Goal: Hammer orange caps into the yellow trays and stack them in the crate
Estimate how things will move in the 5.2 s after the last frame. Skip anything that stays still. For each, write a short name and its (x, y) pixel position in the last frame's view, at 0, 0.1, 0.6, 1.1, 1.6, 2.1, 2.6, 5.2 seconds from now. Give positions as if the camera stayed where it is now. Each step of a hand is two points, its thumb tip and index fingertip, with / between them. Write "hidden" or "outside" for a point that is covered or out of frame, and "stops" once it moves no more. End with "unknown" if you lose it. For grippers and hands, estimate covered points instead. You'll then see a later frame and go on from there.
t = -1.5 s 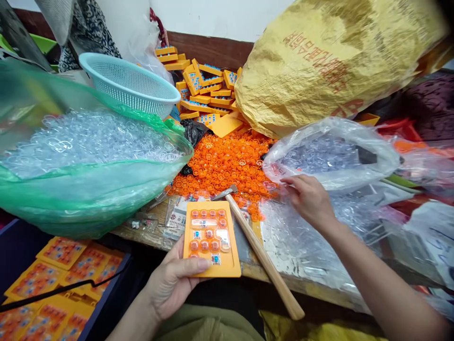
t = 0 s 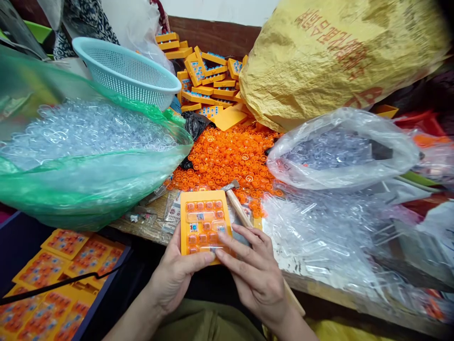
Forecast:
yellow tray with orange caps: (206, 225) (205, 226) (202, 227) (198, 226) (197, 228) (199, 227) (194, 226) hidden
clear plastic cover: (211, 245) (209, 246) (205, 246) (200, 245) (198, 247) (200, 246) hidden hidden
small clear plastic cover: hidden hidden hidden hidden (133, 151) (142, 130) (185, 230) hidden
left hand: (214, 252)/(197, 212) (214, 252)/(196, 212) (212, 252)/(195, 222) (199, 239)/(193, 210) (195, 235)/(197, 213) (181, 220)/(191, 211) (175, 220)/(190, 210) unknown
right hand: (233, 260)/(216, 254) (228, 261)/(216, 255) (214, 246)/(220, 220) (125, 138)/(128, 134) (130, 153)/(136, 148) (144, 136)/(141, 125) (190, 234)/(185, 236) unknown

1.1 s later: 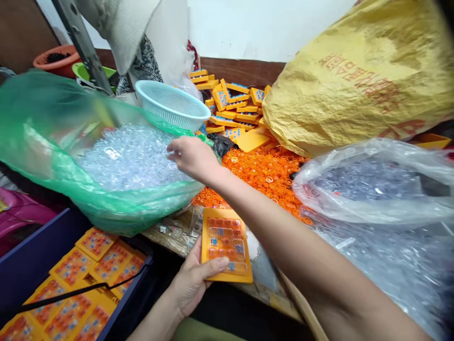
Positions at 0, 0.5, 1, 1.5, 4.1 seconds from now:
small clear plastic cover: hidden (169, 168) (183, 152) (215, 247) hidden
left hand: (229, 259)/(219, 229) (225, 255)/(223, 231) (210, 237)/(217, 229) (205, 236)/(217, 228) unknown
right hand: (169, 158)/(169, 154) (167, 170)/(171, 164) (184, 158)/(181, 148) (219, 252)/(215, 254) unknown

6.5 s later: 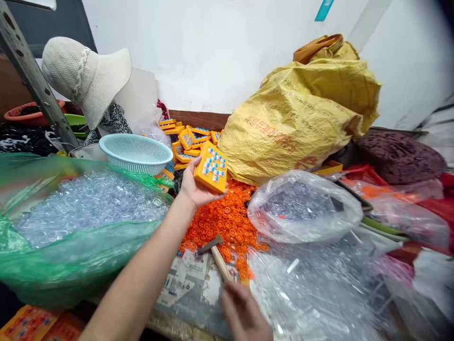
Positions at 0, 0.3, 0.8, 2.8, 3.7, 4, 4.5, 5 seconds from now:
yellow tray with blue squares: (212, 168) (224, 276) (196, 308) (222, 301) stops
wooden-handled hammer: (223, 268) (223, 268) (223, 268) hidden (250, 306) (266, 308) (267, 316) (266, 307)
left hand: (205, 157)/(222, 170) (206, 254)/(239, 274) (181, 274)/(184, 264) (185, 275)/(197, 264) (210, 272)/(209, 240) (196, 258)/(198, 241) (190, 269)/(197, 271) (218, 271)/(223, 249)

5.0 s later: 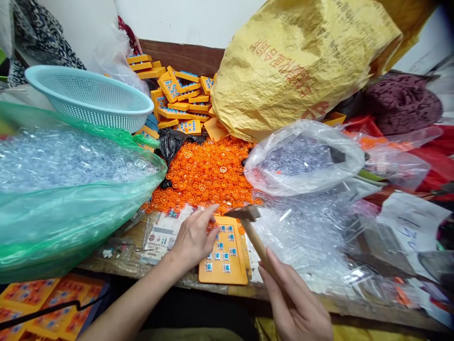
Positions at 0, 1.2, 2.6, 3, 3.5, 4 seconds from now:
wooden-handled hammer: (261, 250) (260, 254) (271, 257) (266, 262) (276, 259) (263, 258)
left hand: (216, 227)/(220, 207) (190, 222)/(195, 225) (197, 212)/(204, 208) (186, 225)/(192, 227) (234, 230)/(235, 213) (230, 230)/(229, 206)
right hand: (264, 275)/(262, 249) (255, 262)/(257, 245) (266, 276)/(269, 256) (264, 282)/(266, 261) (276, 280)/(274, 256) (272, 285)/(264, 256)

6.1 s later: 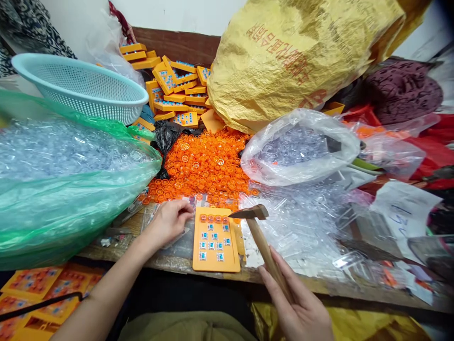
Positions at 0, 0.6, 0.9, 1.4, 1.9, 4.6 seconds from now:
wooden-handled hammer: (265, 250) (270, 254) (276, 254) (275, 254) (269, 257) (241, 271)
left hand: (188, 211)/(193, 212) (229, 230)/(235, 214) (225, 228)/(229, 207) (210, 202)/(215, 202) (188, 217)/(194, 221) (199, 243)/(204, 223)
right hand: (264, 271)/(265, 250) (271, 280)/(270, 255) (275, 282)/(273, 254) (270, 276)/(273, 255) (269, 279)/(271, 259) (252, 301)/(246, 274)

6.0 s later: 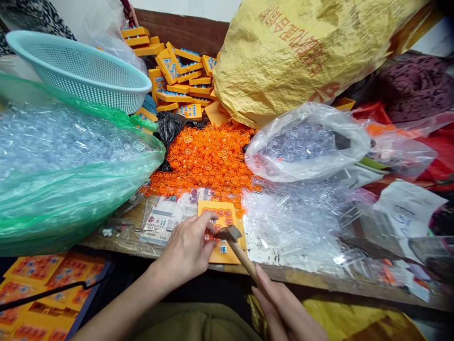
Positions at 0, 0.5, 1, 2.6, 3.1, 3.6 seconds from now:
wooden-handled hammer: hidden (250, 263) (261, 263) (261, 264) hidden hidden
orange cap: hidden hidden hidden (198, 234) (206, 248) (206, 248)
left hand: (211, 241)/(218, 222) (213, 240)/(217, 218) (217, 231)/(213, 210) (195, 235)/(203, 221) (202, 250)/(207, 228) (182, 204)/(185, 200)

